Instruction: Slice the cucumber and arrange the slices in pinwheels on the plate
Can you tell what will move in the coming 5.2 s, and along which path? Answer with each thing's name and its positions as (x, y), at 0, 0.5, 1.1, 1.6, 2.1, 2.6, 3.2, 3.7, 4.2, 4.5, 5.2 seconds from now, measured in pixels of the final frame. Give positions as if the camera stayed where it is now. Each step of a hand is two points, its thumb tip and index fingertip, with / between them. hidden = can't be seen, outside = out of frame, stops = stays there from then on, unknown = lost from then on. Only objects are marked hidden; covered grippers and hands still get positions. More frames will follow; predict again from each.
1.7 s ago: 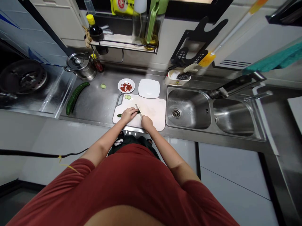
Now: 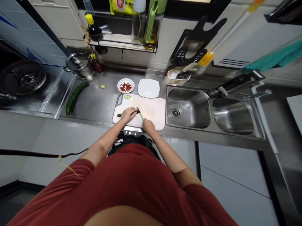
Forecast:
kitchen knife with black handle: (142, 117) (141, 115) (139, 111) (144, 120) (150, 116) (151, 116) (152, 116) (153, 116) (153, 116) (153, 116) (155, 114)
thin round cucumber slice: hidden hidden hidden hidden hidden (145, 110) (144, 110) (130, 99) stops
left hand: (136, 112)/(138, 110) (136, 112)/(138, 110) (136, 112)/(138, 110) (136, 112)/(138, 110) (136, 112)/(137, 109) (139, 107)/(140, 104) (144, 110)/(143, 109) (130, 100)/(129, 99) (130, 98)/(128, 96) (129, 99)/(129, 97) (127, 99)/(127, 97)
right hand: (146, 124)/(144, 123) (144, 121)/(143, 120) (143, 117)/(141, 116) (148, 125)/(146, 124) (154, 121)/(152, 119) (155, 117)/(153, 111) (155, 118)/(152, 112) (158, 119)/(156, 114) stops

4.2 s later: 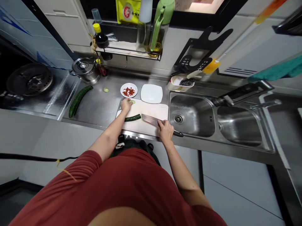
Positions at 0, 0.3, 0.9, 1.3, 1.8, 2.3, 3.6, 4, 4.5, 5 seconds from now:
kitchen knife with black handle: (155, 122) (155, 122) (157, 120) (157, 117) (147, 118) (143, 117) (143, 119) (141, 114) (143, 120) (142, 118)
left hand: (132, 102)/(131, 100) (131, 104)/(132, 101) (129, 104)/(129, 102) (132, 110)/(132, 109) (139, 118)/(139, 116) stops
right hand: (161, 126)/(158, 121) (160, 126)/(158, 121) (161, 125)/(160, 120) (159, 123)/(158, 120) (148, 124)/(148, 124) (146, 123)/(145, 122) (147, 125)/(145, 124) (144, 120)/(143, 119) (147, 126)/(145, 125) (146, 124)/(144, 122)

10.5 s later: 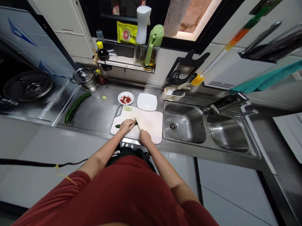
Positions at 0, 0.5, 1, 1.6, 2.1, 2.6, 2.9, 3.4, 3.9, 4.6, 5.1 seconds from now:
kitchen knife with black handle: (139, 127) (137, 123) (139, 129) (141, 132) (142, 134) (149, 130) (153, 128) (153, 129) (151, 130) (154, 130) (154, 130)
thin round cucumber slice: hidden hidden hidden hidden hidden hidden (145, 122) (144, 122) (139, 118) (132, 110) (132, 110)
left hand: (135, 123)/(136, 122) (134, 123)/(136, 122) (134, 124)/(136, 122) (134, 123)/(136, 122) (134, 123)/(136, 122) (134, 124)/(136, 122) (134, 119)/(134, 116) (144, 124)/(143, 122) (138, 118)/(138, 118) (128, 110)/(130, 108) (131, 111)/(132, 111)
right hand: (143, 135)/(141, 133) (141, 130)/(139, 129) (143, 135)/(141, 134) (145, 140)/(143, 139) (146, 140)/(144, 140) (152, 136)/(151, 135) (158, 132)/(156, 127) (157, 133)/(156, 126) (156, 134)/(155, 128) (158, 135)/(156, 130) (158, 135)/(157, 130)

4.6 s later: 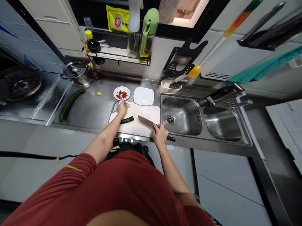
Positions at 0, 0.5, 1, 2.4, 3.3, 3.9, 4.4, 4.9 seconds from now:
kitchen knife with black handle: (151, 124) (152, 125) (151, 125) (137, 120) (136, 120) (138, 126) (136, 122) (135, 119)
left hand: (125, 106)/(127, 104) (127, 106)/(129, 106) (127, 106)/(128, 105) (131, 119)/(132, 117) stops
right hand: (155, 130)/(154, 124) (156, 129)/(154, 124) (155, 129)/(154, 124) (140, 125)/(140, 126) (139, 126)/(139, 126) (141, 131)/(141, 131) (140, 128)/(139, 127) (138, 125)/(137, 125)

